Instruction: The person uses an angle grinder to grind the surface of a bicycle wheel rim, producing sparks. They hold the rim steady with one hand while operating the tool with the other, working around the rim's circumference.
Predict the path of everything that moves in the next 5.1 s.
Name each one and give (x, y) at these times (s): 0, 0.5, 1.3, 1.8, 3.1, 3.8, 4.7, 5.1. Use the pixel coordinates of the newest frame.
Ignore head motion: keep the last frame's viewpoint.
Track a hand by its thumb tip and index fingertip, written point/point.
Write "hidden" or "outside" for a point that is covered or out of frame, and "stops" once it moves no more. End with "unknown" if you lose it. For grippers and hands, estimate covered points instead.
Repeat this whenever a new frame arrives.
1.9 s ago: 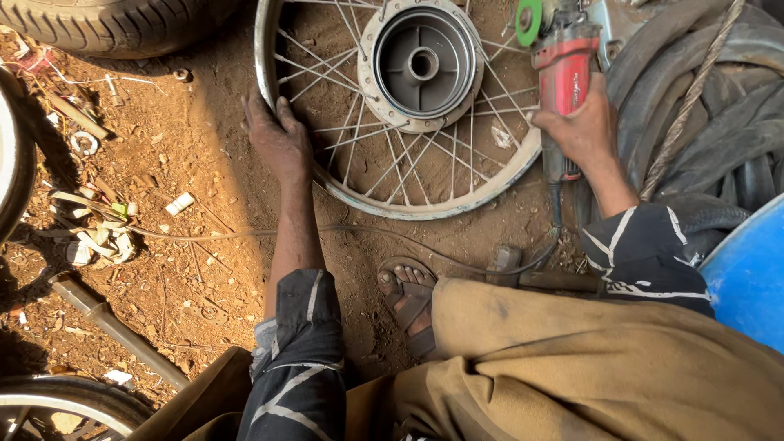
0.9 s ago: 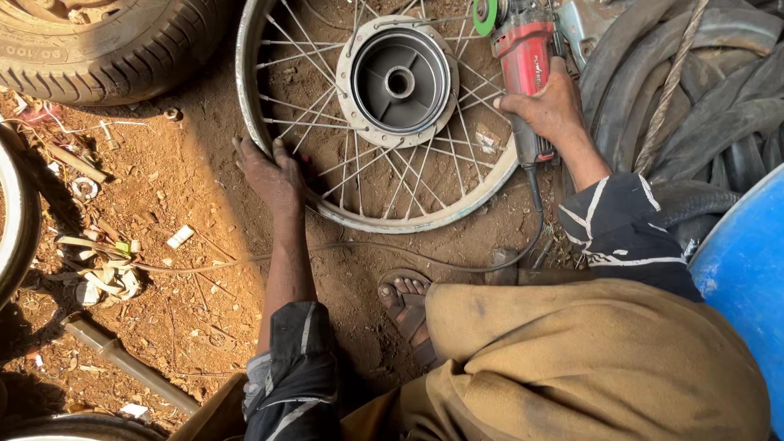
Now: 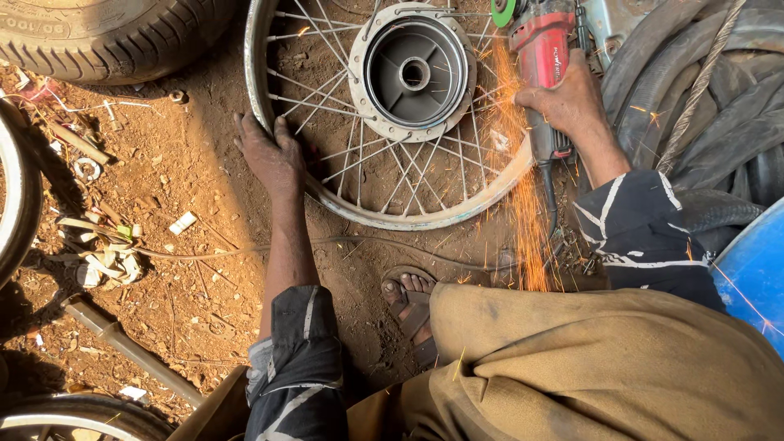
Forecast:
spoked metal wheel with drum hub: (404, 81) (403, 79) (405, 77) (402, 73) (412, 132) (391, 48) (399, 67) (403, 67)
red angle grinder with green disc: (544, 64) (536, 62) (547, 49) (547, 42) (548, 91) (537, 52) (545, 69) (544, 66)
left hand: (277, 121)/(262, 110) (279, 122)/(263, 112) (276, 119)/(260, 107) (277, 116)/(257, 104) (286, 178)/(249, 163) (272, 128)/(242, 120) (275, 102)/(239, 87) (281, 121)/(257, 111)
right hand: (520, 98)/(559, 67) (516, 97)/(551, 66) (523, 87)/(565, 42) (528, 74)/(567, 39) (496, 51)/(518, 20) (514, 93)/(547, 41) (518, 89)/(559, 56) (518, 103)/(553, 71)

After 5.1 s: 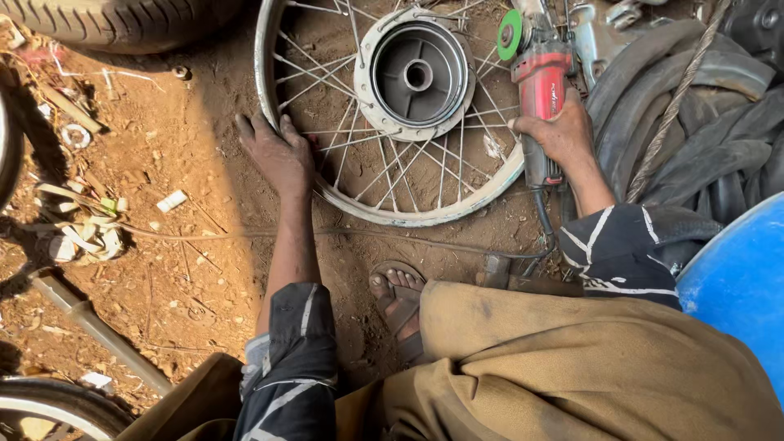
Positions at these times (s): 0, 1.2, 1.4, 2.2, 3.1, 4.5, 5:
left hand: (282, 122)/(257, 110) (284, 125)/(263, 114) (284, 120)/(262, 106) (279, 119)/(264, 106) (277, 119)/(260, 109) (291, 141)/(263, 127) (292, 141)/(264, 127)
right hand: (515, 127)/(549, 101) (516, 122)/(541, 102) (518, 115)/(554, 84) (527, 123)/(565, 87) (524, 128)/(561, 89) (512, 130)/(547, 107) (514, 129)/(549, 104)

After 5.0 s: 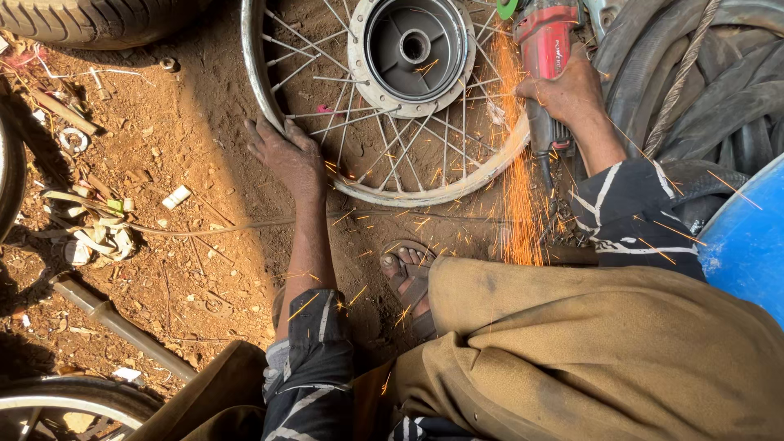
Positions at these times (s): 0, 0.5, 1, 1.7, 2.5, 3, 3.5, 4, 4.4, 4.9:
spoked metal wheel with drum hub: (403, 55) (405, 55) (406, 48) (383, 38) (414, 72) (409, 65) (408, 61) (407, 60) (410, 59) (411, 67)
red angle grinder with green disc: (546, 53) (546, 52) (551, 39) (571, 50) (562, 100) (550, 70) (543, 63) (541, 61) (544, 58) (548, 70)
left hand: (289, 124)/(259, 111) (288, 123)/(261, 112) (286, 118)/(258, 109) (283, 127)/(249, 114) (326, 149)/(285, 137) (302, 133)/(279, 127) (300, 131)/(277, 125) (298, 129)/(280, 125) (299, 127)/(277, 124) (298, 125)/(273, 118)
right hand: (523, 91)/(560, 61) (522, 91)/(558, 59) (526, 82)/(551, 52) (539, 93)/(568, 58) (534, 121)/(558, 95) (524, 100)/(555, 74) (518, 97)/(553, 71) (519, 96)/(554, 68) (518, 93)/(544, 64) (519, 93)/(555, 57)

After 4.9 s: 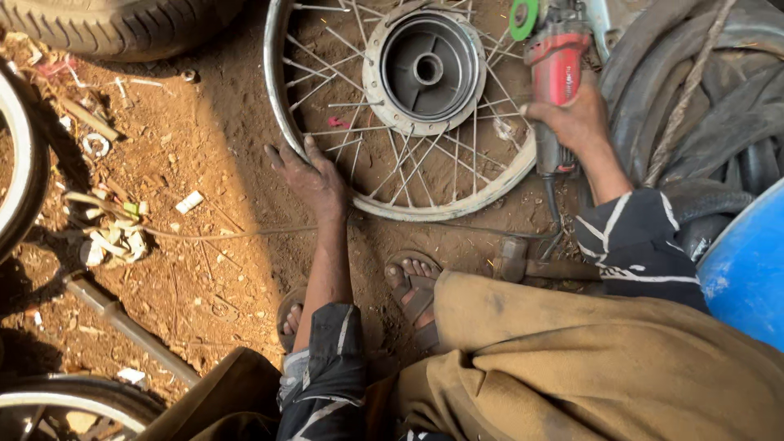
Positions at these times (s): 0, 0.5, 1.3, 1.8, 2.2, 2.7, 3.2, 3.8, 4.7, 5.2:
red angle grinder with green disc: (556, 78) (554, 64) (556, 62) (549, 59) (588, 110) (569, 101) (557, 94) (552, 93) (552, 80) (554, 82)
left hand: (305, 135)/(281, 127) (304, 140)/(280, 132) (302, 139)/(286, 136) (304, 140)/(289, 139) (278, 74)/(251, 45) (319, 138)/(274, 128) (291, 129)/(267, 112) stops
right hand: (526, 102)/(563, 66) (532, 104)/(573, 71) (535, 102)/(569, 63) (530, 106)/(571, 61) (552, 136)/(581, 106) (540, 125)/(563, 102) (528, 125)/(560, 101) (524, 122)/(556, 101) (529, 117)/(556, 93) (534, 123)/(570, 94)

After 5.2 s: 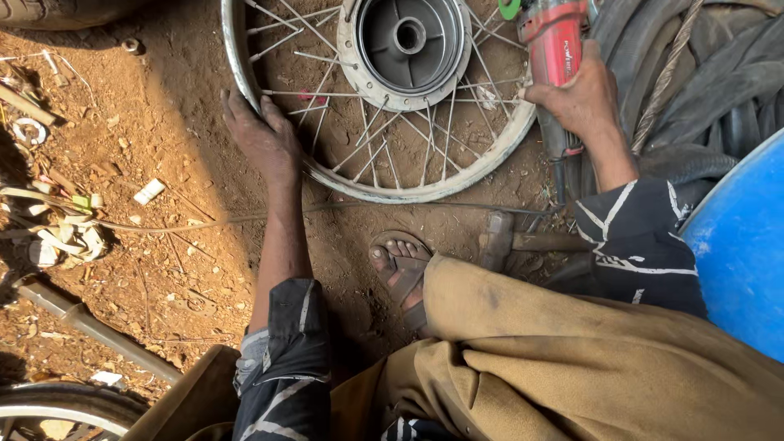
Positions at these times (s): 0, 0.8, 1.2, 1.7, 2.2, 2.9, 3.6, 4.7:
spoked metal wheel with drum hub: (396, 45) (398, 43) (399, 42) (397, 39) (411, 39) (423, 62) (479, 47) (424, 50)
red angle grinder with green disc: (555, 51) (552, 57) (555, 56) (546, 61) (587, 163) (588, 145) (605, 142) (575, 66)
left hand: (266, 102)/(241, 86) (267, 98)/(240, 81) (265, 98)/(241, 81) (266, 99)/(240, 83) (244, 5)/outside (314, 131)/(257, 116) (537, 173)/(530, 141) (302, 118)/(252, 82)
right hand: (532, 98)/(571, 65) (528, 100)/(569, 57) (527, 99)/(561, 61) (521, 104)/(566, 66) (553, 174)/(576, 150) (554, 162)/(580, 129) (556, 154)/(599, 127) (541, 98)/(569, 72)

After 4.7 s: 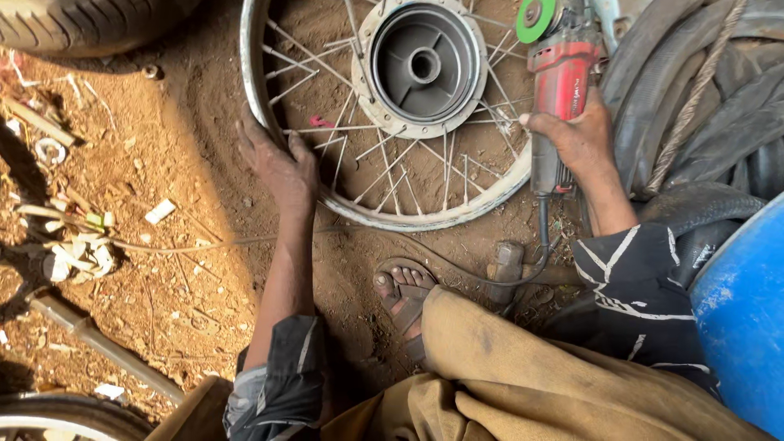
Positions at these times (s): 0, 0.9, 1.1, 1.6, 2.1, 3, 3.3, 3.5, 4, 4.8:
red angle grinder with green disc: (560, 88) (553, 82) (551, 80) (549, 76) (562, 97) (554, 93) (559, 89) (556, 88) (558, 84) (554, 75)
left hand: (293, 140)/(242, 107) (273, 125)/(246, 108) stops
right hand: (527, 120)/(555, 94) (521, 112)/(553, 86) (522, 110)/(557, 85) (519, 113)/(561, 87) (525, 118)/(560, 86) (530, 129)/(567, 95) (534, 123)/(571, 88) (530, 125)/(571, 90) (534, 123)/(575, 76) (529, 121)/(568, 70)

